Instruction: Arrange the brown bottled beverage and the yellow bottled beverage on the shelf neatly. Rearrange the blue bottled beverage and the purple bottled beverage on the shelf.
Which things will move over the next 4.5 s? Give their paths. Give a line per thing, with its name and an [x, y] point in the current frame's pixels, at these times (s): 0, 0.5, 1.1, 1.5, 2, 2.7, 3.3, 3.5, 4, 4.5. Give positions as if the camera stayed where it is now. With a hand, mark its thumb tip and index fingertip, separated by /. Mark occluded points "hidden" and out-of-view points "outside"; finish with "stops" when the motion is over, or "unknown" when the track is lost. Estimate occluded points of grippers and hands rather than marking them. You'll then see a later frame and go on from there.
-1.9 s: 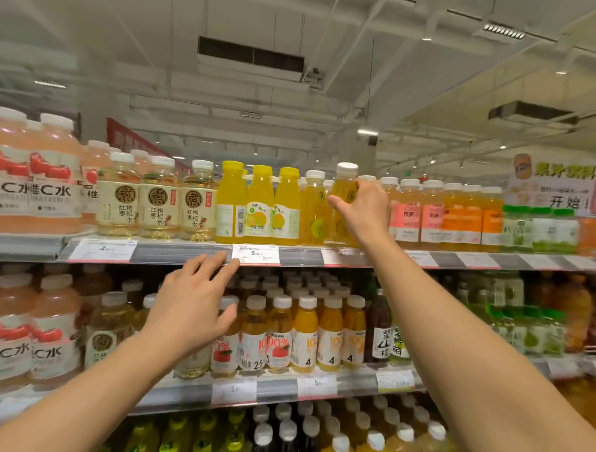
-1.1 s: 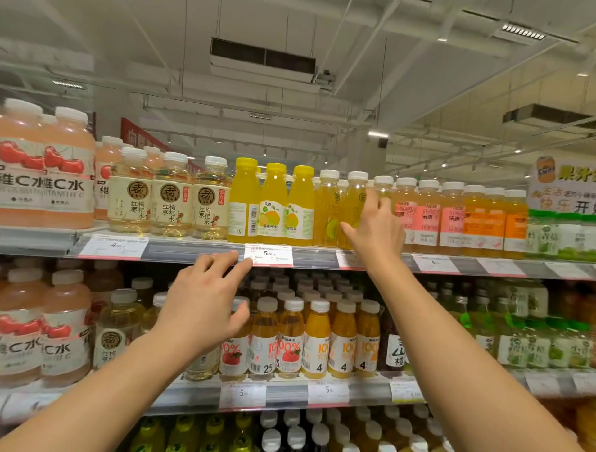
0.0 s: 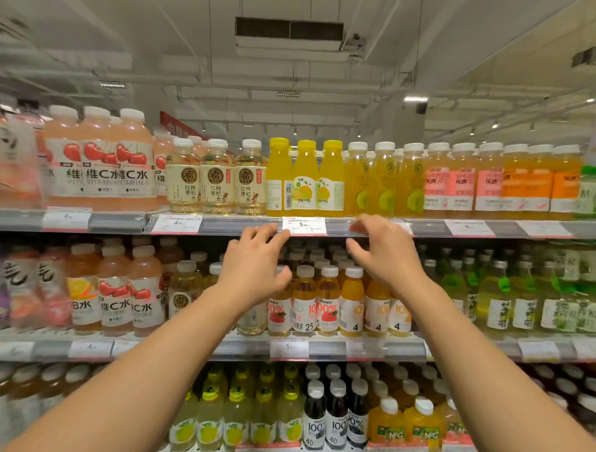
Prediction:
left hand: [291, 266]/[286, 227] [298, 301]/[298, 269] [235, 391]/[242, 373] [118, 404]/[136, 381] outside unknown
right hand: [348, 238]/[352, 227] [343, 353]/[340, 329] [282, 404]/[280, 381] [180, 413]/[180, 391] outside outside outside outside outside outside

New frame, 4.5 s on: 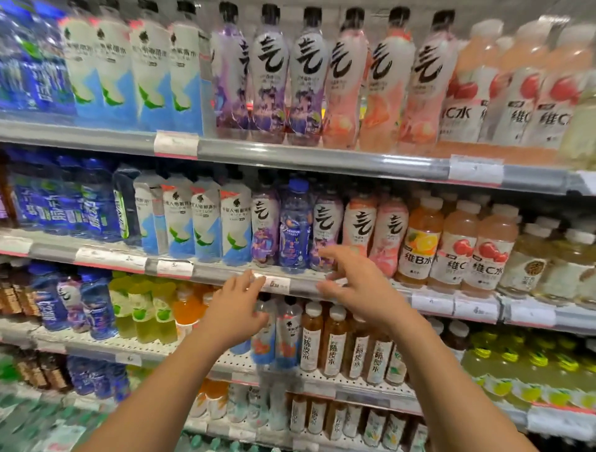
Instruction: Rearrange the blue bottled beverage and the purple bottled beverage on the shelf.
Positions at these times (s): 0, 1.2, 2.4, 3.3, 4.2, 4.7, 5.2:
blue drink bottle with blue cap: [295, 226] [292, 232] [317, 278] [147, 414] outside outside outside
left hand: [271, 309]/[263, 271] [253, 315]/[252, 277] [263, 328]/[262, 302] outside/[147, 374] outside outside outside
right hand: [317, 283]/[317, 253] [280, 206]/[301, 197] [321, 263]/[337, 250] [120, 428]/[141, 382] outside outside [13, 318]/[43, 286]

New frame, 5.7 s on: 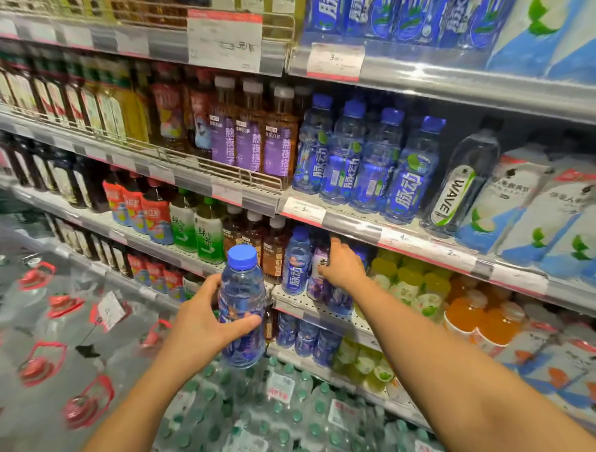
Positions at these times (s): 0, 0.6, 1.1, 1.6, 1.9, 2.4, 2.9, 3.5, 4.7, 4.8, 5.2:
blue drink bottle with blue cap: [242, 308] [243, 330] [273, 326] [330, 318] [359, 329] [360, 322] [306, 285] [325, 278] stops
purple drink bottle with black cap: [319, 272] [320, 280] [324, 288] [368, 316] [413, 336] [462, 351] [473, 362] [479, 366] [495, 381] [500, 384] [569, 410]
left hand: [259, 324]/[241, 280] [261, 344]/[241, 300] [288, 341]/[268, 295] [342, 332]/[325, 296] [371, 339]/[353, 307] [369, 337]/[356, 295] [319, 298]/[302, 267] [329, 285]/[315, 257] [320, 295]/[312, 301] [319, 296]/[312, 302] [362, 333]/[358, 343]
right hand: [321, 268]/[335, 242] [312, 260]/[327, 249] [324, 274]/[338, 269] [377, 296]/[389, 294] [432, 313]/[444, 317] [498, 328]/[495, 323] [499, 342]/[502, 334] [503, 344]/[505, 338] [521, 361]/[524, 353] [528, 364]/[531, 357] outside

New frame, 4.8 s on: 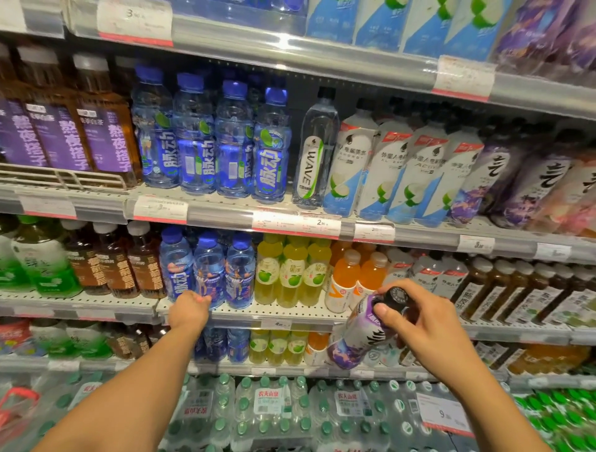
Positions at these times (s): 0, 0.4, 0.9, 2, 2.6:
purple drink bottle with black cap: [365, 330] [422, 333] [563, 331] [568, 193] [520, 187]
left hand: [209, 297]/[202, 306] [259, 321]/[256, 332] [461, 273]/[458, 254] [467, 278]/[452, 238] [467, 277]/[451, 235]
right hand: [376, 308]/[378, 301] [436, 308]/[437, 303] [576, 303]/[576, 302] outside/[592, 151] [537, 147]/[539, 146]

